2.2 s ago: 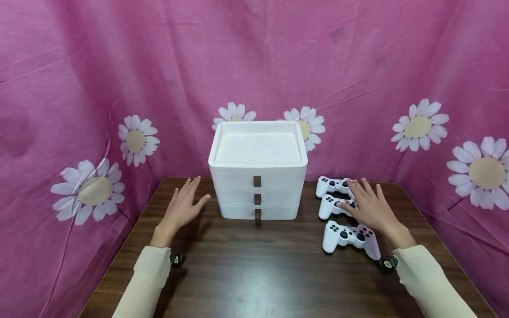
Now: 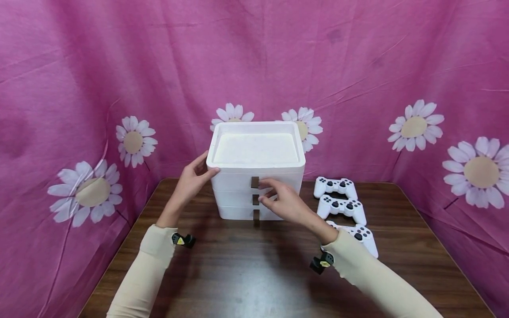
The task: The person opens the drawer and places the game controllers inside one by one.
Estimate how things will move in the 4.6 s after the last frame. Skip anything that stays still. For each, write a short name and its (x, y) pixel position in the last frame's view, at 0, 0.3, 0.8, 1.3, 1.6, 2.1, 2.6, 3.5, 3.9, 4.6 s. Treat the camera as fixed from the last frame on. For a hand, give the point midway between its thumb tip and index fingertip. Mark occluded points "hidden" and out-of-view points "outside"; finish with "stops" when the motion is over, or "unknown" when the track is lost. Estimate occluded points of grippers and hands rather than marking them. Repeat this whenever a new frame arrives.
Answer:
white drawer with brown tab: (255, 182) (255, 182) (255, 182) (255, 181) (256, 181) (255, 184) (255, 192) (255, 209) (255, 213) (255, 214)
right hand: (264, 192) (263, 192) (260, 188) (255, 187) (255, 187) (255, 190) (255, 201) (254, 228) (254, 236) (256, 238)

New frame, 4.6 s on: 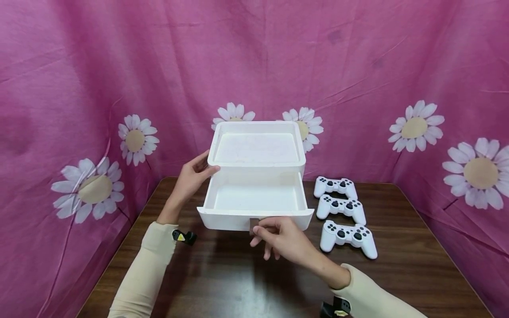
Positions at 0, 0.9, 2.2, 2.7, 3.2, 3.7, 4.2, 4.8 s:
white game controller: (348, 235) (348, 235) (348, 235) (349, 235) (349, 235) (349, 235) (350, 230) (357, 213)
right hand: (256, 236) (322, 196) (349, 229) (349, 237) (348, 239) (349, 240) (351, 234) (358, 213)

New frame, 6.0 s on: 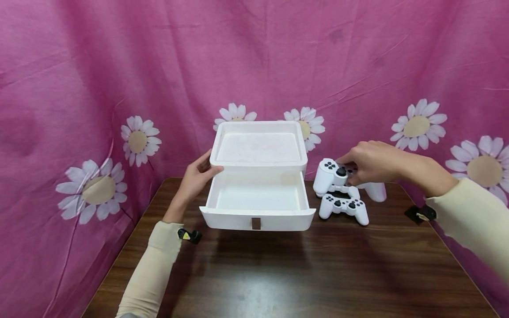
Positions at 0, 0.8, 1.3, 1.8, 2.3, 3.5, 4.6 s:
white game controller: (350, 175) (323, 161) (300, 162) (277, 166) (265, 180) (259, 191) (260, 191)
right hand: (356, 183) (334, 165) (306, 167) (280, 172) (266, 183) (261, 195) (280, 178)

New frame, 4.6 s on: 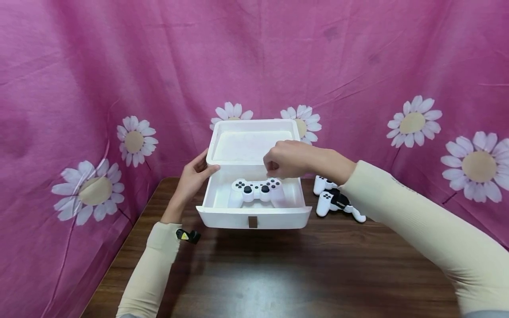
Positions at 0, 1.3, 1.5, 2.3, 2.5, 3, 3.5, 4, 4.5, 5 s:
white drawer with brown tab: (254, 211) (254, 211) (254, 211) (254, 211) (254, 211) (253, 211) (253, 210) (254, 200) (254, 188) (255, 180)
right hand: (276, 176) (280, 226) (276, 230) (259, 239) (256, 242) (252, 233) (252, 227) (251, 212) (253, 195) (254, 184)

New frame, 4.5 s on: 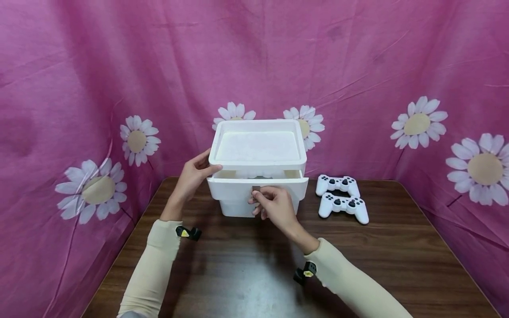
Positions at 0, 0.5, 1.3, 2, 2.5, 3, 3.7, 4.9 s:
white drawer with brown tab: (253, 203) (253, 203) (253, 203) (253, 203) (257, 198) (257, 197) (257, 201) (257, 218)
right hand: (255, 196) (256, 185) (259, 187) (261, 204) (259, 200) (258, 198) (258, 205) (256, 232)

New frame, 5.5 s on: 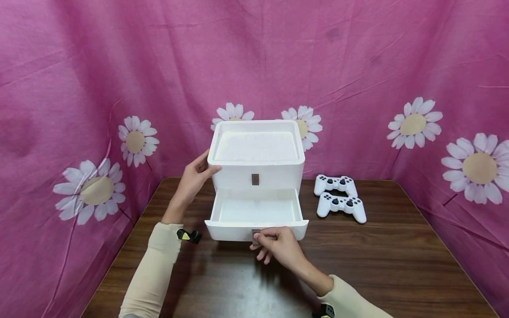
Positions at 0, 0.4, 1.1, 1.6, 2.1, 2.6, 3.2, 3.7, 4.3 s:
right hand: (256, 242) (256, 246) (264, 247) (290, 219) (313, 195) (331, 187) (339, 194) (345, 198) (347, 207)

